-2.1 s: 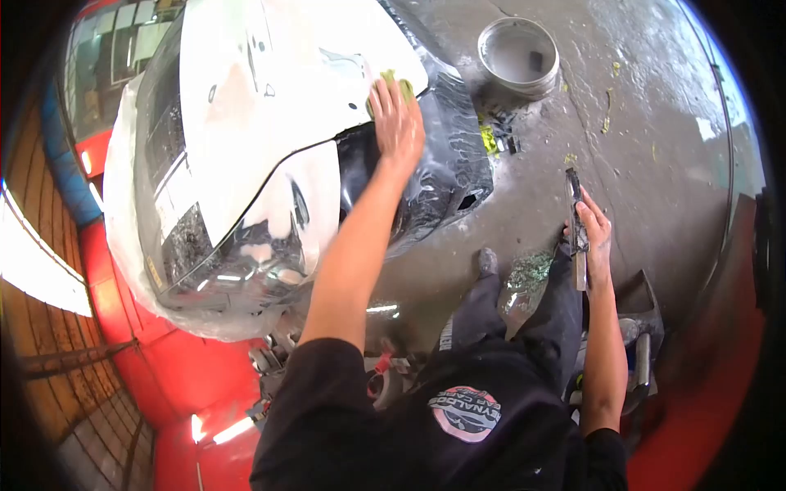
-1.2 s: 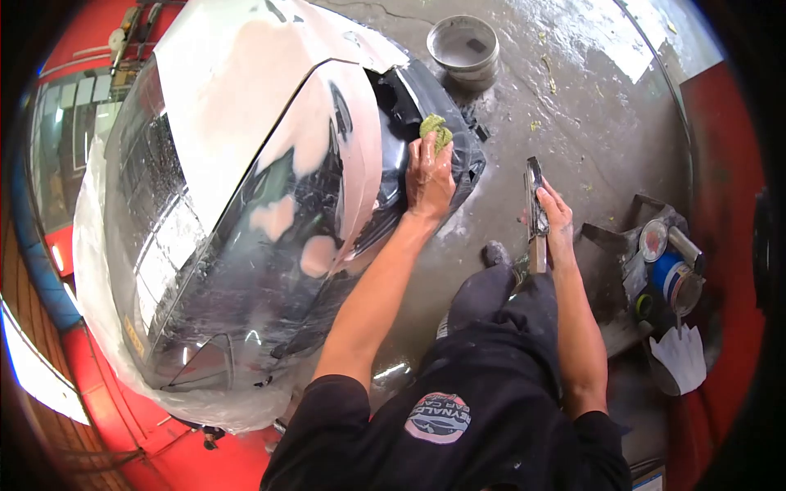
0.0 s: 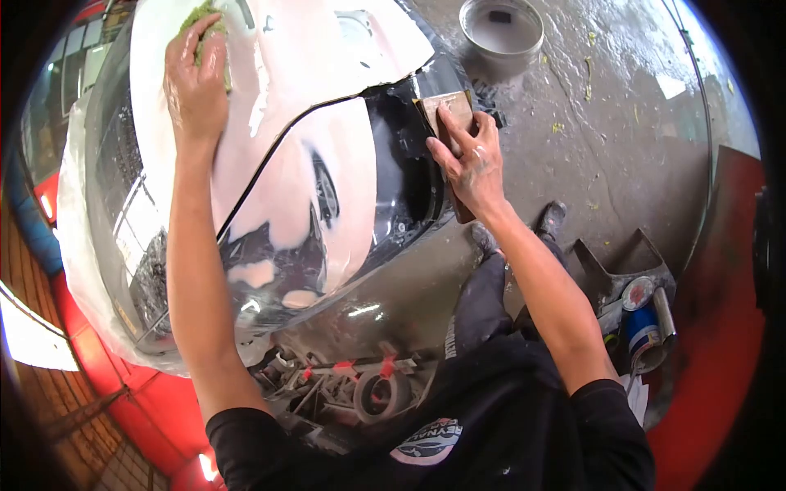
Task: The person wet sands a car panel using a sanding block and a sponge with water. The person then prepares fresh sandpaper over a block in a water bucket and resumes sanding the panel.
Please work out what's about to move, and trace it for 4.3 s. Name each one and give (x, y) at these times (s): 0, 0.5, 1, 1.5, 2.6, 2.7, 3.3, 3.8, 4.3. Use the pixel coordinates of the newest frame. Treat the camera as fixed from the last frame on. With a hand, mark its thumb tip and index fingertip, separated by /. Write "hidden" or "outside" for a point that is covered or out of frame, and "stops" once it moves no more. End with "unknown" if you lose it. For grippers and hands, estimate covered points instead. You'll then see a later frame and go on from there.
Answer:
yellow-green sponge cloth: (205, 39) (207, 16) stops
sanding block with sandpaper: (454, 152) (449, 145) (428, 93) (443, 118) (432, 93) (416, 72) (426, 83) stops
left hand: (215, 39)/(217, 17) (212, 7)/outside stops
right hand: (434, 144)/(443, 110) (431, 148)/(437, 115) (415, 100)/(416, 68) (426, 130)/(429, 97) (417, 107)/(421, 73) (406, 86)/(408, 52) (412, 96)/(415, 62) stops

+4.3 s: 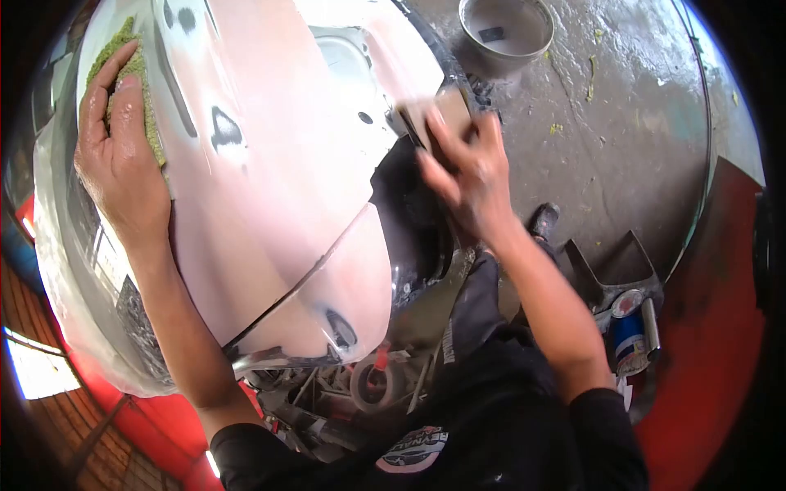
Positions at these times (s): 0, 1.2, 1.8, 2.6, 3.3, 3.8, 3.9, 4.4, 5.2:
sanding block with sandpaper: (445, 142) (423, 105) (413, 83) (414, 79) (412, 80) (431, 119) (408, 80) (434, 127) (411, 82)
right hand: (426, 163)/(432, 121) (401, 110)/(409, 66) (386, 89)/(393, 49) (385, 83)/(392, 40) (388, 83)/(388, 43) (406, 120)/(409, 78) (380, 76)/(386, 36) (411, 133)/(414, 88) (382, 81)/(389, 40)

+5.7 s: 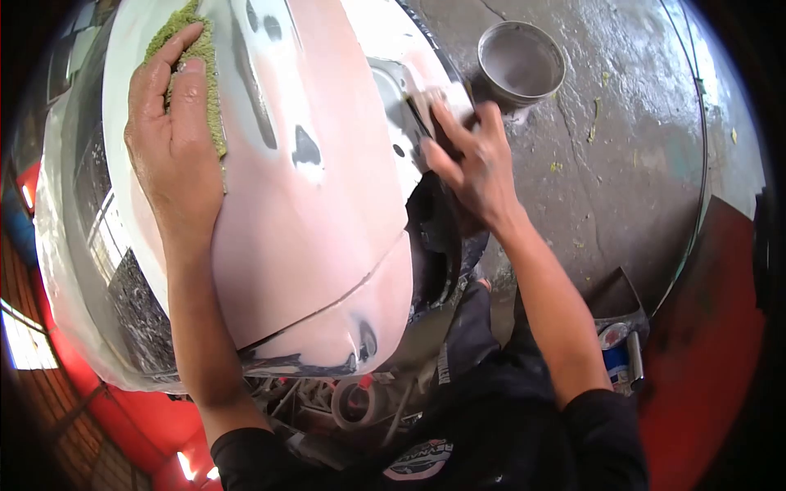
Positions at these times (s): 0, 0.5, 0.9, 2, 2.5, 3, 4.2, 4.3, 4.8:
yellow-green sponge cloth: (187, 71) (186, 74) outside (471, 242) (476, 318) (461, 288) (448, 284) (447, 283) (453, 285)
sanding block with sandpaper: (451, 144) (438, 107) (558, 261) (539, 328) (465, 329) (468, 296) (457, 292) (456, 292) (464, 289)
left hand: (188, 60)/(195, 27) (198, 59)/(200, 28) (234, 6)/outside (460, 275)/(476, 255) (462, 333)/(483, 328) (454, 293)/(466, 278) (455, 279)/(459, 266) (455, 279)/(458, 266) (459, 283)/(464, 270)
right hand: (429, 145)/(435, 108) (417, 93)/(422, 60) (561, 242)/(570, 220) (550, 318)/(560, 301) (476, 320)/(481, 309) (478, 290)/(474, 282) (459, 286)/(468, 275) (459, 285)/(467, 275) (468, 284)/(470, 270)

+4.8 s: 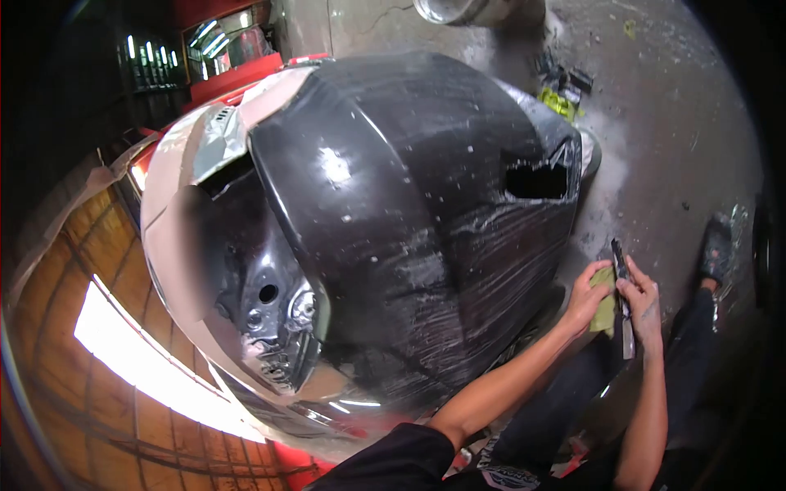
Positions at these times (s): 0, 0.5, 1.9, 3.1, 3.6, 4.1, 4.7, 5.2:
yellow-green sponge cloth: (602, 298) (546, 306) (139, 244) (155, 224) (153, 227) (147, 205) (152, 202) (146, 216)
sanding block with sandpaper: (623, 298) (644, 276) (738, 216) (650, 22) (643, 14) (639, 3) hidden (729, 271)
left hand: (608, 289)/(613, 264) (526, 346)/(546, 299) (140, 259)/(136, 240) (157, 219)/(161, 216) (157, 222)/(161, 218) (151, 199)/(155, 199) (155, 198)/(158, 191) (151, 218)/(151, 206)
right hand: (621, 285)/(624, 259) (641, 263)/(645, 245) unknown

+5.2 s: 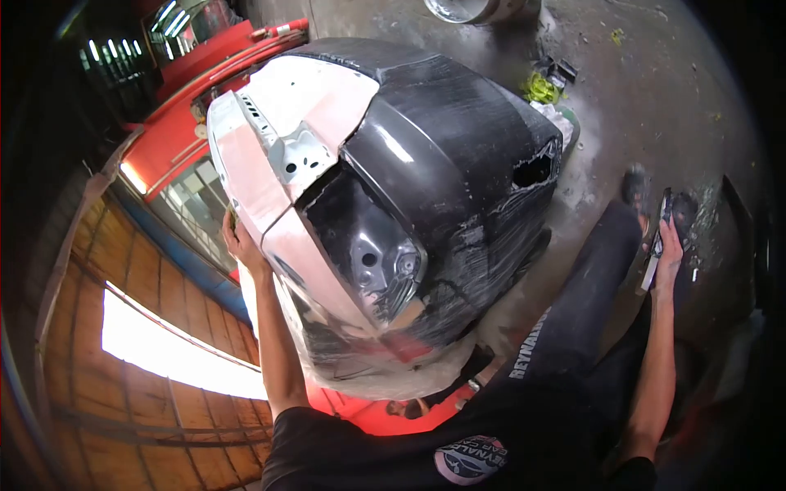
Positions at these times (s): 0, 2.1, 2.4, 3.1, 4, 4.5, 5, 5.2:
yellow-green sponge cloth: (231, 218) hidden hidden hidden (222, 203) (220, 202) stops
sanding block with sandpaper: (658, 239) (609, 251) (610, 245) (614, 248) (345, 158) (328, 152) (331, 150) (322, 139)
right hand: (664, 222)/(664, 209) (615, 239)/(624, 227) (616, 235)/(627, 224) (612, 240)/(625, 225) (348, 172)/(331, 144) (335, 164)/(315, 144) (337, 165)/(319, 142) (330, 151)/(306, 133)

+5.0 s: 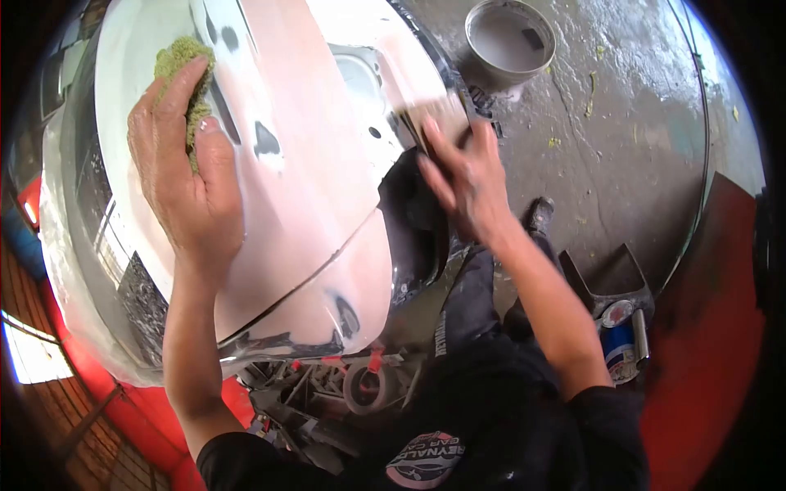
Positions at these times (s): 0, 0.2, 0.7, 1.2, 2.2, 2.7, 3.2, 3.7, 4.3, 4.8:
sanding block with sandpaper: (445, 150) (431, 121) (445, 150) (424, 99) (427, 111) (427, 113) (425, 108) (424, 106) (412, 78) (459, 161)
right hand: (429, 167)/(430, 123) (419, 137)/(414, 91) (427, 168)/(425, 125) (405, 111)/(402, 68) (409, 125)/(405, 82) (410, 124)/(407, 81) (408, 122)/(404, 78) (406, 119)/(402, 76) (392, 72)/(393, 36) (443, 173)/(449, 131)

